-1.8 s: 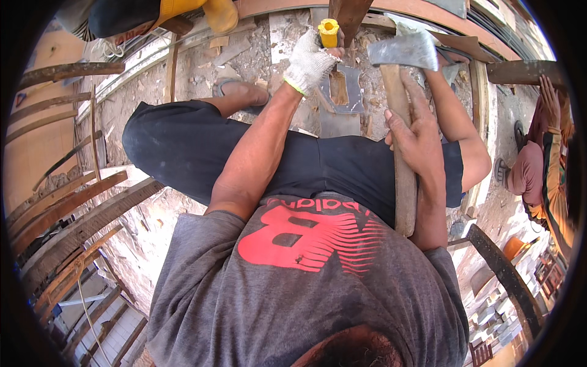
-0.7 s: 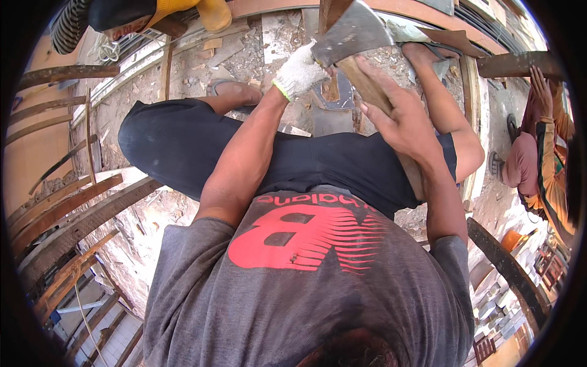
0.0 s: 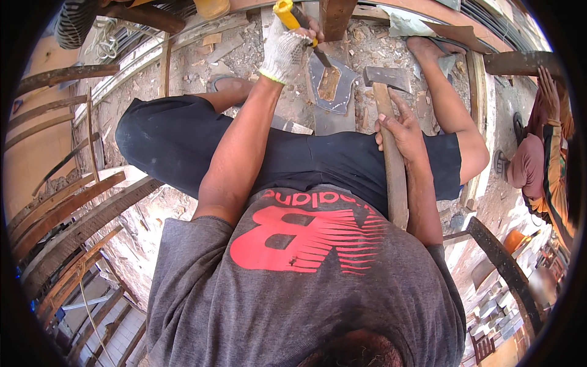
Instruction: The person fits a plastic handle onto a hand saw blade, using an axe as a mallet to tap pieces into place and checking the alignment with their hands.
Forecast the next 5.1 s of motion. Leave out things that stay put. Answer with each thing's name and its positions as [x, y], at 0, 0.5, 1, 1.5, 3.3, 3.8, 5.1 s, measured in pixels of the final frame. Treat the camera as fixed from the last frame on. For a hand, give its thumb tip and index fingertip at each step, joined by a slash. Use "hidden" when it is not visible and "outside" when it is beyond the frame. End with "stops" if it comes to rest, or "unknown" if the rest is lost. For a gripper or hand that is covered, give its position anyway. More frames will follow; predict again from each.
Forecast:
axe with wooden handle: [387, 119] [419, 139] [444, 107] [488, 122] [461, 99] [542, 133] [554, 154]
chisel with yellow and black handle: [301, 28] [401, 99] [391, 77] [387, 70] [395, 90] [388, 79] [392, 85]
left hand: [318, 31]/[310, 26] [412, 117]/[409, 97] [409, 95]/[401, 73] [405, 86]/[395, 65] [408, 105]/[403, 86] [403, 94]/[393, 77] [402, 99]/[399, 84]
right hand: [379, 116]/[387, 92] [414, 132]/[423, 109] [437, 122]/[458, 90] [472, 124]/[515, 94] [444, 118]/[478, 80] [492, 119]/[548, 86] [509, 126]/[557, 120]

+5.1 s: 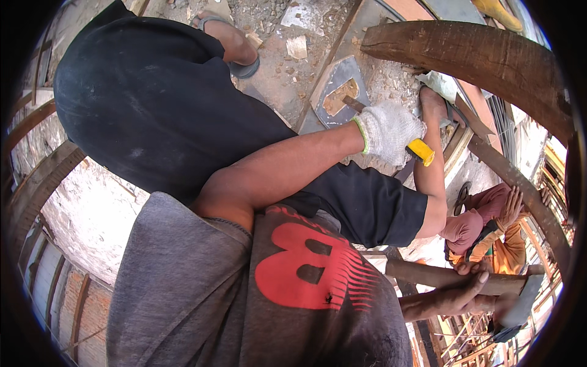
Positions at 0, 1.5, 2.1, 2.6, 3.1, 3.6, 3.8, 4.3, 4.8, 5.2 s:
axe with wooden handle: [486, 284] [349, 174] [368, 153] [387, 155] [386, 155] [381, 155] [364, 147] [373, 137] [341, 113] [352, 103]
chisel with yellow and black handle: [400, 136] [323, 55] [310, 49] [303, 51] [316, 55] [293, 45] [294, 25] outside outside [305, 4]
gray wooden handle block with cutout: [340, 95] [340, 92] [349, 71] [338, 70] [346, 82] [331, 70] [335, 49] [368, 10] outside [350, 37]
left hand: [401, 155]/[406, 139] [335, 70]/[314, 53] [333, 60]/[323, 60] [328, 56]/[314, 49] [334, 61]/[321, 54] [318, 51]/[306, 48] [322, 29]/[310, 27] outside outside [336, 22]/[324, 10]
right hand: [472, 251]/[503, 263] [352, 181]/[349, 151] [373, 160]/[374, 130] [392, 167]/[395, 143] [390, 161]/[394, 136] [384, 159]/[390, 134] [360, 156]/[369, 122] [379, 157]/[377, 127] [345, 133]/[343, 105] [356, 127]/[367, 101]

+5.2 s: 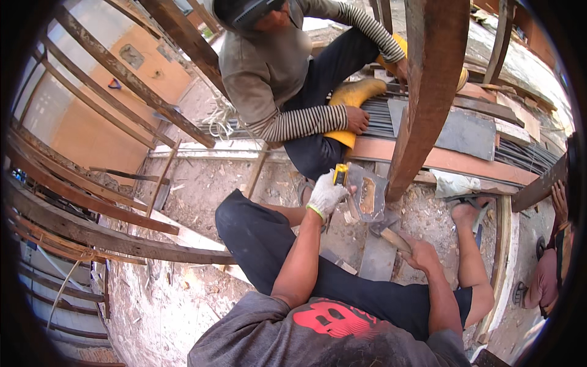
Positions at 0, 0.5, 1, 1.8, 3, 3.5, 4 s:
axe with wooden handle: [396, 240] [431, 215] [419, 227] [437, 226] [463, 242] [444, 243] [507, 254]
chisel with yellow and black handle: [338, 185] [334, 199] [350, 214] [391, 195] [432, 213] [425, 210] [433, 227]
gray wooden handle block with cutout: [367, 195] [366, 206] [377, 218] [391, 218] stops
left hand: [356, 189]/[348, 185] [351, 201]/[341, 200] [364, 214]/[357, 217] [407, 210]/[399, 193] [440, 224]/[437, 211] [435, 217]/[432, 205] [441, 235]/[438, 222]
right hand: [405, 256]/[406, 234] [430, 233]/[438, 222] [423, 242]/[431, 230] [430, 238]/[438, 224] [450, 252]/[460, 248] [447, 251]/[455, 246] [493, 249]/[506, 239]

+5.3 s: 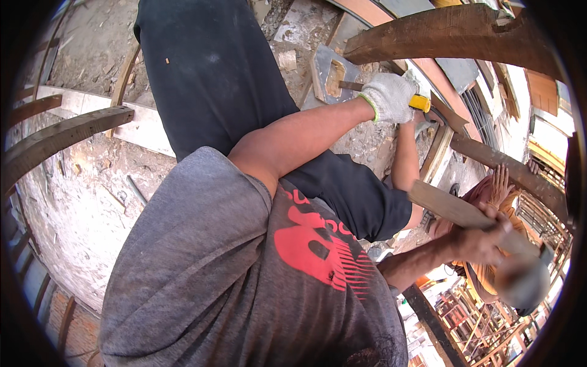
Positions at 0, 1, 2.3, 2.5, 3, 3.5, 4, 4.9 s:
axe with wooden handle: [486, 227] [436, 167] [415, 170] [467, 208] [429, 181] [382, 168] [466, 220] [421, 174]
chisel with yellow and black handle: [400, 97] [403, 117] [391, 115] [393, 111] [388, 113] [393, 122] [394, 119] [389, 111]
left hand: [408, 110]/[406, 95] [406, 134]/[410, 118] [398, 130]/[400, 113] [400, 127]/[399, 112] [395, 131]/[393, 116] [397, 141]/[397, 124] [399, 136]/[401, 121] [393, 131]/[393, 117]
right hand: [495, 198]/[517, 215] [414, 177]/[449, 164] [399, 190]/[436, 172] [448, 207]/[485, 208] [407, 190]/[445, 177] [374, 170]/[395, 150] [452, 218]/[482, 220] [402, 189]/[440, 170]

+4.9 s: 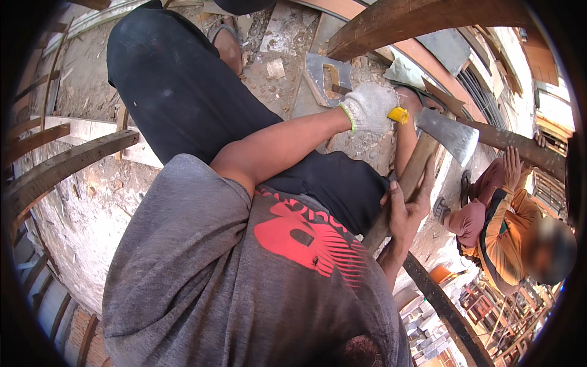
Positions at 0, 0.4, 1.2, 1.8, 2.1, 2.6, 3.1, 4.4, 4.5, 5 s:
axe with wooden handle: [416, 166] [443, 191] [423, 203] [379, 193] [420, 256] [370, 191] [408, 223] [378, 169] [366, 156] [368, 154]
chisel with yellow and black handle: [381, 106] [379, 128] [371, 146] [357, 137] [357, 140] [354, 139] [358, 134] [343, 75] [324, 53] [333, 48]
left hand: [388, 126]/[386, 112] [383, 143]/[391, 133] [368, 162]/[378, 145] [359, 156]/[367, 146] [362, 154]/[367, 144] [356, 152]/[361, 141] [358, 148]/[367, 133] [356, 84]/[350, 77] [344, 52]/[335, 50] [360, 43]/[350, 37]
right hand: [398, 184]/[437, 159] [419, 199]/[460, 186] [397, 219]/[434, 201] [361, 219]/[377, 203] [373, 225]/[387, 214] [362, 220]/[368, 203] [365, 216]/[387, 194] [355, 188]/[375, 152] [347, 166]/[365, 132] [356, 146]/[365, 130]

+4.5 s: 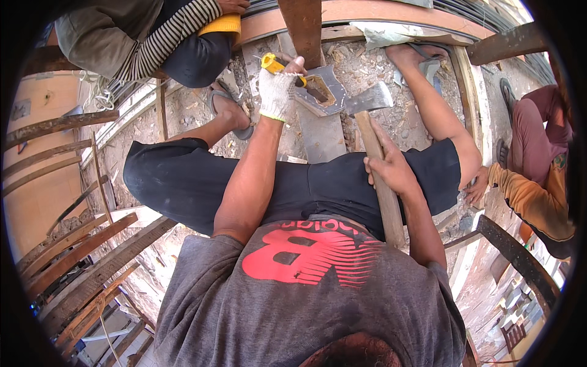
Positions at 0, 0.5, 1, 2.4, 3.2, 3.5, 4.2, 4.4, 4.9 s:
axe with wooden handle: [372, 147] [383, 140] [383, 165] stops
chisel with yellow and black handle: [288, 74] [287, 68] [269, 112] [254, 109] stops
gray wooden handle block with cutout: [320, 91] [320, 91] [319, 90] [318, 128] [318, 113] [322, 112] [295, 104] hidden hidden
small gray wooden fragment: hidden hidden hidden [369, 85] [345, 80] [333, 88] [368, 92] stops
left hand: [301, 62]/[294, 66] [296, 51]/[287, 50] [264, 82]/[263, 93] [300, 90]/[315, 91] [284, 68]/[306, 77] [290, 67]/[313, 79] [323, 152]/[321, 130] [319, 143]/[315, 127] [319, 137]/[314, 120]
right hand: [368, 162]/[371, 120] [373, 137]/[379, 115] [334, 98]/[337, 91] [387, 69]/[361, 69] [359, 82]/[344, 70] [347, 103]/[333, 72] [335, 101]/[338, 90] [326, 117]/[323, 96] [326, 104]/[321, 89]

